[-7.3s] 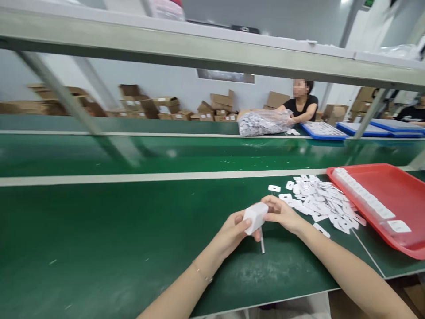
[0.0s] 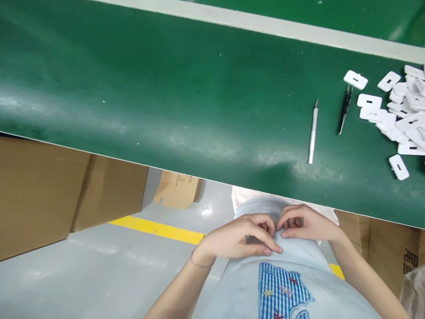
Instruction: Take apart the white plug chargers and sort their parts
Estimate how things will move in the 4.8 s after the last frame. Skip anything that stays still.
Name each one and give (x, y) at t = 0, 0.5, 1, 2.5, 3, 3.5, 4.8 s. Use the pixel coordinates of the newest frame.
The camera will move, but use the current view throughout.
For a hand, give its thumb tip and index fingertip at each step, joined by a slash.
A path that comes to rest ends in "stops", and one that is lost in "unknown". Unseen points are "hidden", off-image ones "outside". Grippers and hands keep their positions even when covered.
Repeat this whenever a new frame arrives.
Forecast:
white plug charger: outside outside outside (289, 91) (299, 151) (308, 140) (321, 145)
left hand: (273, 253)/(285, 254) (270, 226)/(277, 218) (269, 176)/(279, 173) (291, 21)/outside (351, 138)/outside outside/(405, 63) outside
right hand: (281, 236)/(277, 233) (330, 208)/(326, 220) (403, 243)/(400, 235) outside unknown

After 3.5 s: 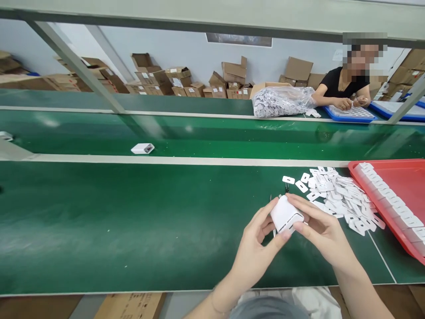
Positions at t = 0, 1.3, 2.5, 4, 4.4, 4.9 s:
white plug charger: (285, 214) (307, 220) hidden hidden hidden hidden
white plug charger: (142, 149) (142, 149) (195, 147) (271, 230) (276, 242) (280, 235)
white slotted charger end cap: (292, 224) (308, 231) hidden hidden hidden hidden
white slotted charger end cap: (307, 227) (307, 227) (307, 227) (318, 248) (295, 245) (293, 236)
left hand: (290, 235)/(280, 200) (312, 234)/(305, 208) (215, 147)/(216, 141) (274, 245)/(277, 210) (279, 255)/(290, 223) (278, 247)/(290, 222)
right hand: (295, 224)/(288, 201) (316, 221)/(301, 212) (409, 257)/(393, 238) (322, 247)/(314, 253) (291, 242)/(284, 238) (290, 237)/(281, 212)

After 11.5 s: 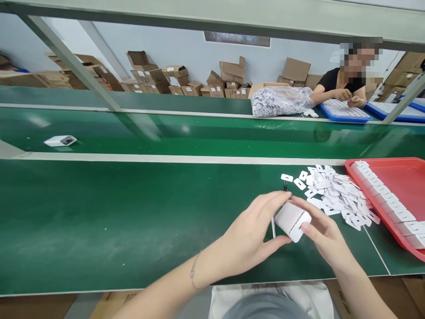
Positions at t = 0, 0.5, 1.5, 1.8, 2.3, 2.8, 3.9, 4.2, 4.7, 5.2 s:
white plug charger: (291, 220) (298, 216) (302, 218) (305, 223) (308, 228) (308, 228) (300, 231) (300, 227) stops
white slotted charger end cap: (300, 227) (304, 233) (307, 231) (308, 234) (311, 234) (310, 234) (306, 252) (306, 246) (305, 241) (310, 241)
left hand: (290, 243)/(293, 199) (303, 234)/(291, 200) (312, 239)/(298, 200) (314, 244)/(302, 205) (312, 245)/(308, 209) (305, 235)/(304, 208) (299, 254)/(294, 213) (300, 247)/(296, 212) (302, 244)/(294, 209) (309, 247)/(296, 209)
right hand: (298, 224)/(291, 201) (308, 228)/(300, 203) (315, 225)/(297, 208) (318, 225)/(298, 218) (328, 219)/(302, 214) (329, 226)/(301, 210) (311, 248)/(302, 216) (311, 237)/(299, 218) (312, 237)/(299, 214) (313, 238)/(297, 213)

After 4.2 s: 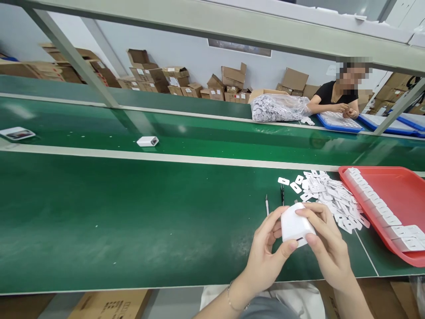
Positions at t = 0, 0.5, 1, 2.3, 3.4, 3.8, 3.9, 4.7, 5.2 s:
white plug charger: (297, 224) (296, 223) (297, 223) (296, 234) (320, 223) (306, 219) (306, 220) (309, 219) (293, 207)
white slotted charger end cap: (302, 241) (301, 237) (306, 237) (284, 235) (312, 224) (309, 228) (309, 230) (313, 233) (297, 217)
left hand: (297, 241)/(293, 210) (298, 239)/(291, 208) (304, 242)/(293, 208) (277, 185)/(294, 195) (319, 215)/(325, 222) (313, 229)/(306, 213) (312, 233)/(301, 208) (319, 237)/(306, 208) (302, 220)/(292, 201)
right hand: (307, 233)/(296, 215) (307, 234)/(296, 212) (308, 234)/(294, 210) (296, 241)/(293, 225) (323, 231)/(320, 212) (319, 229)/(311, 206) (317, 227)/(310, 205) (322, 233)/(308, 218) (301, 214)/(290, 206)

